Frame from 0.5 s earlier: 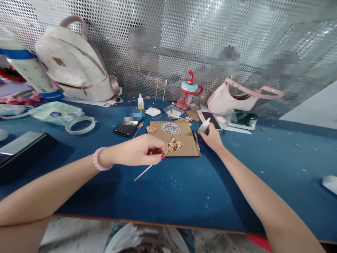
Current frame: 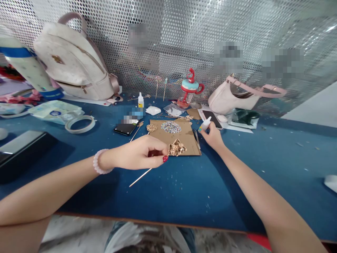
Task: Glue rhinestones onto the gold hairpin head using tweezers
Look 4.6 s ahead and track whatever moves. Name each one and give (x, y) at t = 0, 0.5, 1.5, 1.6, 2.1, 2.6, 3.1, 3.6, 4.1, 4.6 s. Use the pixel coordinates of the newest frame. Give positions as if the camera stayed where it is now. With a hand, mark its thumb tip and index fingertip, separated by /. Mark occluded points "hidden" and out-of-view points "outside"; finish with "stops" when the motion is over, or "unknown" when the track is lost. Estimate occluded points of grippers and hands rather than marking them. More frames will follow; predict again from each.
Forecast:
glue bottle with yellow label: hidden (205, 125) (191, 132) (190, 134) (191, 133) (188, 136) (189, 136) (183, 136) (173, 136) (175, 134)
gold hairpin with flower head: (174, 148) (174, 149) (166, 143) (166, 143) (167, 144) (167, 145) stops
left hand: (164, 158)/(157, 163) (165, 158)/(157, 163) (161, 151)/(159, 147) (161, 151)/(160, 146) (161, 151)/(161, 145) (159, 151)/(162, 145) (159, 149)/(161, 145) (162, 151)/(162, 146) stops

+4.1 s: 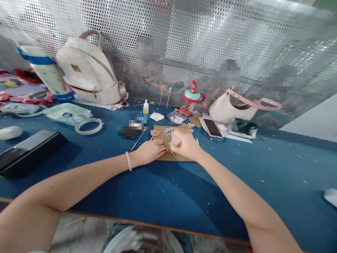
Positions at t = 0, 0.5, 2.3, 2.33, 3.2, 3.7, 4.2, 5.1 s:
glue bottle with yellow label: (175, 141) (178, 140) hidden hidden (180, 143) (182, 142) (188, 143) (188, 150)
gold hairpin with flower head: (170, 151) (171, 151) hidden hidden (172, 153) (172, 154) (176, 160) (179, 171)

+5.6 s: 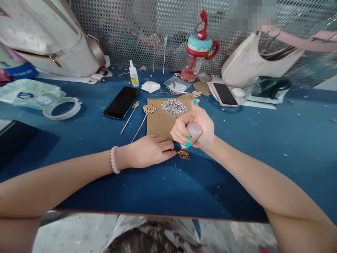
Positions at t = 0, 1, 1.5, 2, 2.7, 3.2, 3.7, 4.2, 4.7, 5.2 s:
glue bottle with yellow label: (192, 134) (189, 134) (191, 133) (191, 131) (197, 136) (208, 142) (211, 132) (210, 139) stops
gold hairpin with flower head: (182, 153) (182, 153) (182, 152) (181, 152) (181, 152) (180, 150) (179, 149) (179, 146) stops
left hand: (170, 153)/(173, 153) (168, 152)/(174, 152) (168, 152)/(173, 151) (167, 151)/(172, 152) (157, 150)/(159, 152) (163, 152)/(159, 154) (164, 155)/(161, 154) (166, 151)/(166, 154) stops
right hand: (194, 95)/(192, 137) (186, 100)/(187, 134) (183, 99)/(191, 134) (195, 92)/(191, 130) (190, 128)/(199, 128) (212, 128)/(204, 134) (207, 132)/(205, 128) (205, 145)/(205, 134) stops

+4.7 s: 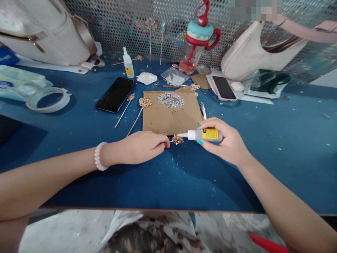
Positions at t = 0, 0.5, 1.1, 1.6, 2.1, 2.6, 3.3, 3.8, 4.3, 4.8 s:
glue bottle with yellow label: (205, 134) (207, 133) (206, 134) (206, 134) (207, 134) (210, 132) (209, 135) (219, 132) (217, 137) (217, 140)
gold hairpin with flower head: (176, 140) (177, 140) (177, 140) (178, 141) (178, 139) (178, 139) (178, 138) (181, 131) stops
left hand: (164, 144)/(166, 149) (163, 144)/(165, 150) (164, 144)/(166, 150) (165, 144)/(166, 152) (166, 142)/(168, 151) (165, 142)/(167, 151) (166, 142)/(168, 149) (166, 140)/(171, 144) (165, 141)/(171, 142) (165, 140)/(172, 141)
right hand: (201, 140)/(200, 130) (203, 138)/(202, 130) (202, 138)/(202, 131) (202, 138)/(202, 130) (203, 138)/(203, 130) (205, 137)/(205, 129) (204, 140)/(203, 132) (209, 137)/(212, 128) (208, 141)/(212, 129) (207, 142)/(212, 132)

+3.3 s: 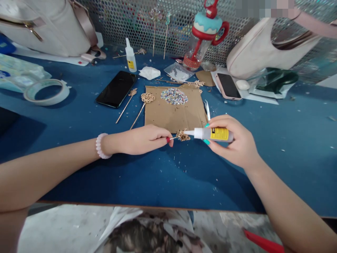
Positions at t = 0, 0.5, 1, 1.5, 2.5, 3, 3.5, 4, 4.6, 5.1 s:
glue bottle with yellow label: (213, 134) (225, 131) (223, 135) (223, 139) (224, 139) (227, 138) (228, 137) (228, 137) (217, 142) (216, 143)
gold hairpin with flower head: (181, 136) (185, 129) (185, 129) (185, 128) (184, 125) (184, 125) (183, 125) (184, 128) (185, 132) (185, 132)
left hand: (169, 139)/(170, 147) (169, 137)/(173, 142) (168, 138)/(174, 140) (168, 137)/(175, 139) stops
right hand: (208, 139)/(208, 130) (214, 135)/(219, 126) (212, 140)/(218, 128) (211, 141)/(219, 130) (213, 141)/(219, 131) (214, 140)/(220, 130) (216, 138)/(225, 127) (211, 143)/(226, 129) (202, 149)/(214, 133) (203, 148)/(213, 135)

